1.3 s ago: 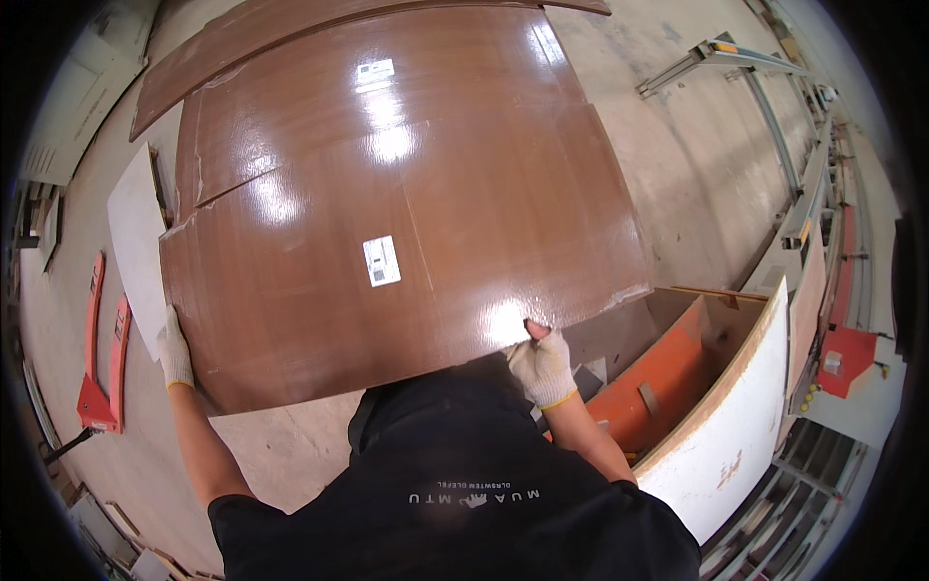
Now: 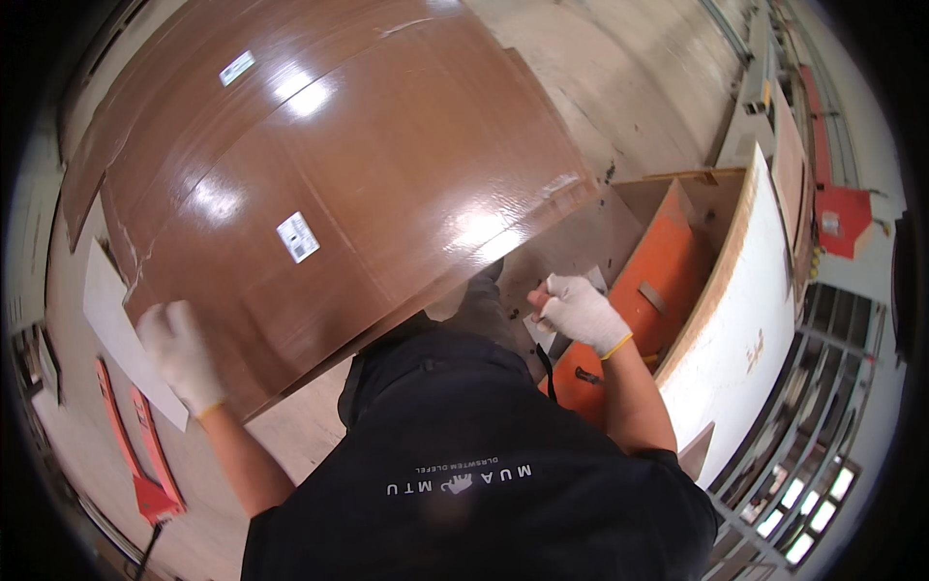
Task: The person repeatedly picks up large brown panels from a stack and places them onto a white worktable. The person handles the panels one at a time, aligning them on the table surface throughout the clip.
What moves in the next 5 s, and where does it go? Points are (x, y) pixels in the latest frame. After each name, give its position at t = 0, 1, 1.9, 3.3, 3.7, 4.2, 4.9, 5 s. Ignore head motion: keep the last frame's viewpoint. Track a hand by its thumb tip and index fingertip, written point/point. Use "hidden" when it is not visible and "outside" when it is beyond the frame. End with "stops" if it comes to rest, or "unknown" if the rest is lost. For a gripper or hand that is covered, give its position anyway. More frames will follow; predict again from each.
large wide glossy brown panel: (345, 232) (323, 215) (282, 114) stops
narrow glossy brown panel with white label: hidden hidden hidden (798, 275) (793, 280) (783, 316) (727, 161) (675, 93)
left hand: (178, 312)/(163, 315) (184, 382)/(198, 382) (176, 396)/(173, 385) (646, 259)/(650, 253) (711, 262)/(701, 248) (762, 287)/(755, 286) outside outside
right hand: (539, 301)/(537, 304) (590, 115)/(572, 120) (574, 102)/(570, 112) (756, 319)/(754, 313) (754, 286)/(753, 282) (732, 318)/(737, 307) (770, 270)/(773, 227) (761, 223)/(759, 176)

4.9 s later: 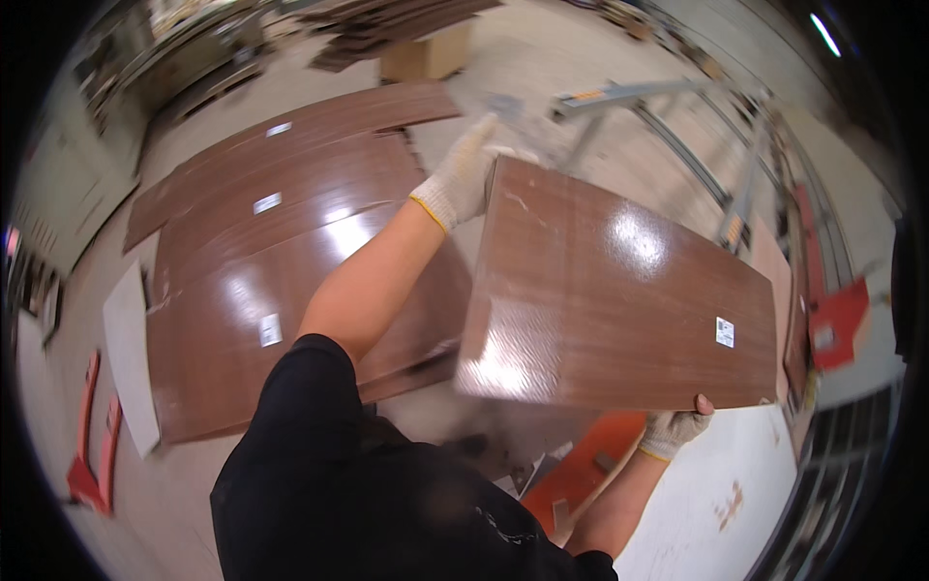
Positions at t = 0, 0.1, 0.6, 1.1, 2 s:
narrow glossy brown panel with white label: (624, 298) (549, 243) (275, 141) (262, 140) (336, 116)
left hand: (495, 126)/(535, 161) (357, 120)/(413, 126) (258, 274)/(238, 258) (261, 278)/(240, 261) (243, 271)/(228, 259)
right hand: (700, 401)/(705, 357) (660, 348)/(662, 304) (301, 143)/(306, 133) (276, 139)/(281, 137) (643, 393)/(649, 382)

